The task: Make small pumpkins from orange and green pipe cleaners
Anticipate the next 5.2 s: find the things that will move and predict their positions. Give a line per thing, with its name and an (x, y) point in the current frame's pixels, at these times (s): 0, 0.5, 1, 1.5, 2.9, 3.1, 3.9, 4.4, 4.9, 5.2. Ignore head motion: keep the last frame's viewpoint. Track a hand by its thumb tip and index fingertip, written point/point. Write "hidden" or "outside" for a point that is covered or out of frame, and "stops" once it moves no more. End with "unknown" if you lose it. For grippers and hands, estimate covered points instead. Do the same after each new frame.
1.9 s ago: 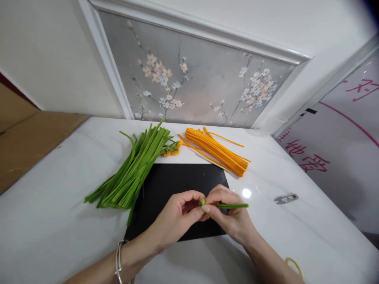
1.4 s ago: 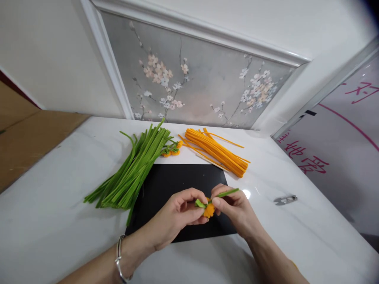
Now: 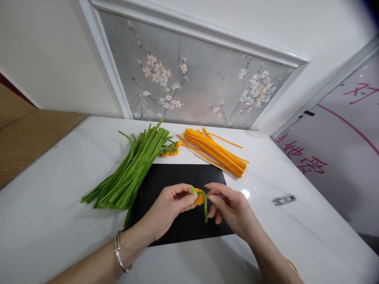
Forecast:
small orange pipe-cleaner pumpkin with green stem: (198, 196) (201, 203) (202, 205) (198, 199) (196, 196) (198, 195) (197, 200) (198, 199) (197, 198) (201, 197)
left hand: (199, 196)/(199, 196) (204, 204)/(204, 207) (205, 209)/(203, 204) (198, 201)/(198, 198) (201, 200)/(197, 186) (197, 194)/(197, 179) (190, 182)/(199, 192) (198, 192)/(200, 192) (195, 193)/(200, 195) (201, 200)/(205, 196)
right hand: (208, 195)/(204, 189) (203, 206)/(202, 201) (207, 200)/(202, 204) (205, 197)/(201, 202) (207, 197)/(204, 199) (211, 204)/(205, 199) (212, 206)/(200, 211) (209, 207)/(202, 206) (206, 202)/(197, 204) (209, 202)/(203, 199)

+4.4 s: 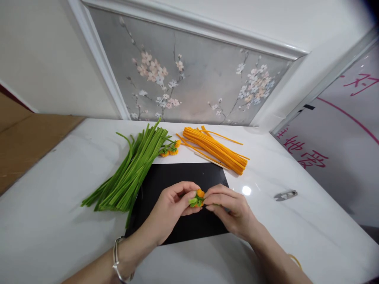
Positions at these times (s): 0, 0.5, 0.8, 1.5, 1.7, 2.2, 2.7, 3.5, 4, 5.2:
small orange pipe-cleaner pumpkin with green stem: (198, 199) (198, 197) (202, 196) (202, 198) (202, 199) (202, 199) (203, 202) (206, 208) (202, 209) (204, 205)
left hand: (199, 192)/(201, 191) (196, 193)/(201, 194) (202, 199)/(206, 195) (201, 200)/(205, 198) (198, 196)/(205, 196) (197, 199)/(207, 199) (197, 198)/(203, 200) (207, 208)/(211, 202) (204, 214)/(208, 208) (207, 205)/(204, 201)
right hand: (210, 206)/(204, 206) (207, 201)/(198, 203) (210, 201)/(204, 198) (215, 200)/(206, 198) (215, 200)/(206, 199) (214, 199)/(205, 200) (203, 198)/(205, 201) (212, 205)/(206, 205) (213, 206)/(208, 216) (213, 207)/(206, 206)

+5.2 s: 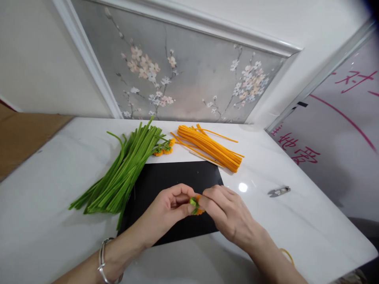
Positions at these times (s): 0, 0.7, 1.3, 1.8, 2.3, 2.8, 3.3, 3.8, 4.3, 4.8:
small orange pipe-cleaner pumpkin with green stem: (197, 205) (196, 209) (193, 201) (195, 201) (195, 203) (196, 209) (194, 201) (192, 197) stops
left hand: (199, 206)/(197, 202) (198, 210)/(195, 205) (191, 205)/(194, 207) (196, 202)/(197, 206) (196, 205)/(197, 209) (200, 209)/(196, 206) (197, 201)/(197, 203) (192, 197)/(193, 197) (194, 197)/(194, 199) (184, 187)/(191, 189)
right hand: (205, 207)/(198, 207) (210, 204)/(196, 211) (204, 201)/(202, 208) (206, 200)/(200, 205) (205, 206)/(201, 215) (210, 206)/(198, 210) (205, 205)/(197, 212) (204, 197)/(199, 203) (199, 202)/(198, 214) (206, 195)/(203, 198)

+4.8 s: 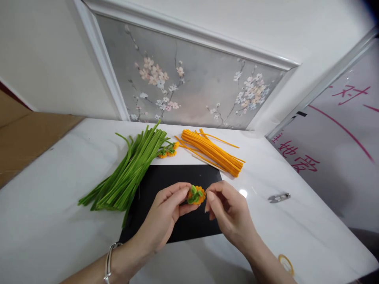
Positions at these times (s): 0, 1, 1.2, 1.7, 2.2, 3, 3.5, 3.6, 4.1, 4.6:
small orange pipe-cleaner pumpkin with green stem: (197, 195) (198, 195) (199, 196) (200, 194) (202, 194) (198, 190) (201, 195) (199, 194) (201, 202) (198, 199)
left hand: (190, 186)/(196, 189) (195, 191)/(198, 192) (197, 193)/(200, 194) (204, 198)/(205, 192) (200, 195)/(201, 195) (199, 196)/(198, 188) (198, 197)/(197, 191) (196, 193)/(197, 194) (202, 204)/(203, 203) (199, 203)/(201, 199)
right hand: (210, 195)/(207, 198) (208, 201)/(206, 201) (204, 201)/(203, 203) (210, 192)/(210, 195) (209, 205)/(200, 199) (206, 200)/(201, 197) (207, 193)/(205, 194) (207, 194)/(205, 195) (209, 196)/(204, 196) (209, 198)/(205, 203)

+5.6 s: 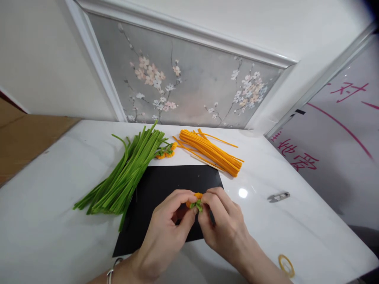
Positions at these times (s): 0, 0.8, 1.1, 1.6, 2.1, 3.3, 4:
left hand: (195, 207)/(200, 206) (194, 205)/(200, 202) (196, 199)/(196, 197) (194, 195)/(198, 194) (202, 207)/(204, 200) (199, 200)/(200, 198) (195, 202)/(194, 198)
right hand: (204, 206)/(196, 207) (205, 204)/(203, 212) (208, 197)/(204, 202) (206, 205)/(199, 201) (209, 204)/(201, 210) (209, 205)/(197, 207) (203, 203)/(200, 212)

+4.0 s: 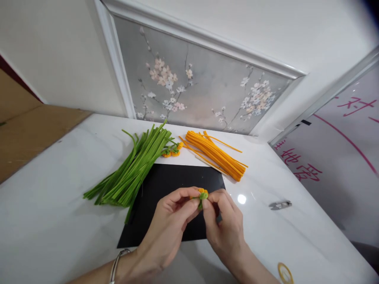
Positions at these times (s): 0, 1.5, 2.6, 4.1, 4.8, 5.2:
right hand: (209, 201)/(206, 209) (209, 196)/(204, 199) (211, 195)/(206, 198) (214, 190)/(210, 195) (208, 200)/(210, 204) (212, 199)/(201, 201)

